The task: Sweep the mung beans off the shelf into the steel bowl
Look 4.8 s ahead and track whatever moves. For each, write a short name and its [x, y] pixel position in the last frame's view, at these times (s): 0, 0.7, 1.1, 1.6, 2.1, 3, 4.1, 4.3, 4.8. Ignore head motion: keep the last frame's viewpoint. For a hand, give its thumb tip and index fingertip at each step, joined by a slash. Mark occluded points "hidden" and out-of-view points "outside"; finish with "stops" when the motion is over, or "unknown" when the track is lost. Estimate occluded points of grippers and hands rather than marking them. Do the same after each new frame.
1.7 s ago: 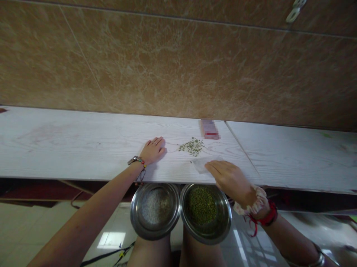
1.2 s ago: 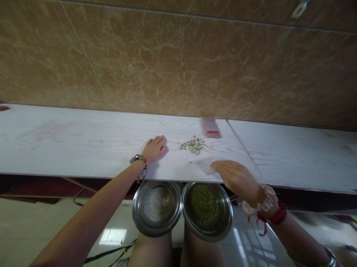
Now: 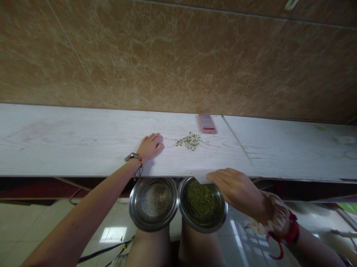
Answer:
translucent plastic scraper card: [203, 178] [203, 140] [180, 141] [195, 149] [204, 158] [219, 151] [221, 164] [221, 160] [217, 158]
small pile of loose mung beans: [190, 141] [190, 141] [186, 144] [190, 140] [193, 144] [194, 147] stops
right hand: [217, 180]/[206, 181] [211, 140]/[202, 139] [187, 136]/[179, 138] [208, 149]/[198, 152] [220, 166]/[209, 165] [233, 153]/[222, 152] [239, 166]/[225, 164] [237, 165]/[224, 163] [232, 161]/[221, 160]

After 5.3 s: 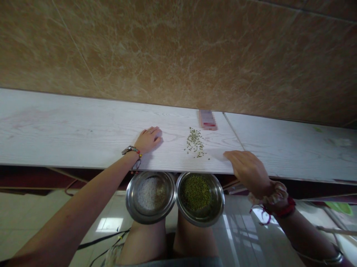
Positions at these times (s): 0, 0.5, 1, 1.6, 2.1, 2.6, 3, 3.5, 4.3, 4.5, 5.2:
translucent plastic scraper card: [218, 156] [219, 162] [216, 162] [215, 155] [212, 157] [212, 160] [217, 159] [214, 161] [207, 164] [204, 160] [209, 165]
right hand: [234, 159]/[222, 157] [237, 167]/[222, 164] [235, 167]/[220, 164] [231, 159]/[220, 158] [228, 160]/[218, 160] [228, 161]/[216, 161] [234, 163]/[221, 162] [232, 166]/[220, 166] [223, 166]/[212, 167] [222, 165]/[209, 166] [225, 170]/[214, 169]

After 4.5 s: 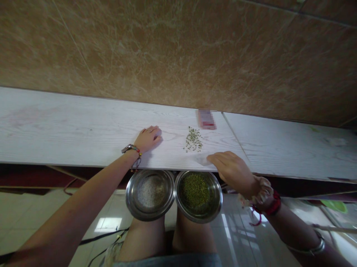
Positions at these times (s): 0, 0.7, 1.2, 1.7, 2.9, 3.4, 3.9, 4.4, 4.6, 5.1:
translucent plastic scraper card: [203, 159] [208, 163] [201, 160] [206, 138] [199, 161] [208, 168] [218, 161] [215, 162] [218, 168] [213, 167]
right hand: [220, 163]/[208, 164] [223, 168]/[212, 167] [214, 166]/[204, 164] [216, 139]/[206, 137] [209, 172]/[201, 168] [223, 180]/[207, 172] [235, 165]/[221, 161] [233, 167]/[221, 164] [234, 172]/[221, 169] [231, 171]/[219, 169]

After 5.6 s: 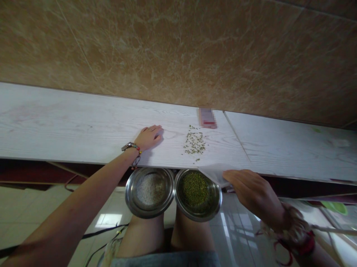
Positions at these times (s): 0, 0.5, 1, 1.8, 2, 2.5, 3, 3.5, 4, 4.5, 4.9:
translucent plastic scraper card: [214, 174] [212, 169] [211, 170] [216, 161] [212, 159] [216, 168] [217, 174] [213, 168] [211, 161] [208, 161] [208, 166]
right hand: [237, 179]/[221, 178] [230, 175]/[217, 173] [229, 177]/[215, 176] [234, 165]/[220, 163] [229, 164]/[216, 162] [233, 173]/[219, 172] [235, 176]/[222, 175] [228, 172]/[216, 171] [228, 164]/[216, 163] [224, 165]/[214, 165] [223, 171]/[212, 172]

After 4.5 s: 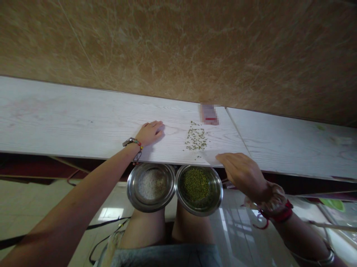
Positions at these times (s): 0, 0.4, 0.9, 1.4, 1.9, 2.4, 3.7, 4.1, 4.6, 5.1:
translucent plastic scraper card: [211, 157] [210, 162] [213, 155] [202, 123] [186, 124] [192, 120] [192, 124] [199, 129] [207, 132] [213, 128]
right hand: [227, 162]/[216, 161] [226, 167]/[214, 168] [227, 159]/[216, 158] [210, 124]/[202, 123] [196, 117]/[187, 115] [200, 117]/[191, 113] [197, 120]/[193, 120] [207, 124]/[202, 124] [216, 129]/[211, 129] [219, 128]/[215, 128]

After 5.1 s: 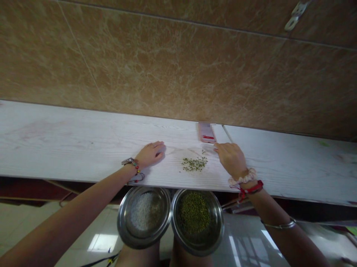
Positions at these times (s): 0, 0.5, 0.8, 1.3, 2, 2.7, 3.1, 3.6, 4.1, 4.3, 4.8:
translucent plastic scraper card: [209, 148] [205, 162] [209, 166] [210, 182] [188, 158] [204, 139] [200, 139] [222, 155] [198, 143] [191, 141] [222, 161]
small pile of loose mung beans: [194, 164] [193, 165] [192, 165] [194, 165] [184, 150] [183, 150] [183, 150] [183, 150] [181, 149] [177, 149] [176, 149]
left hand: [161, 153]/[165, 148] [160, 152]/[165, 148] [160, 152]/[165, 148] [162, 153]/[167, 150] [156, 149]/[158, 143] [155, 149]/[156, 144] [155, 149]/[157, 144] [156, 150]/[157, 145] [147, 148]/[155, 144] [146, 149]/[155, 144] [152, 154]/[157, 146]
right hand: [214, 149]/[211, 149] [214, 164]/[210, 163] [218, 168]/[213, 166] [223, 184]/[214, 183] [195, 159]/[189, 160] [210, 142]/[209, 143] [205, 139]/[202, 138] [221, 141]/[221, 144] [195, 133]/[199, 130] [194, 135]/[195, 137] [226, 148]/[225, 149]

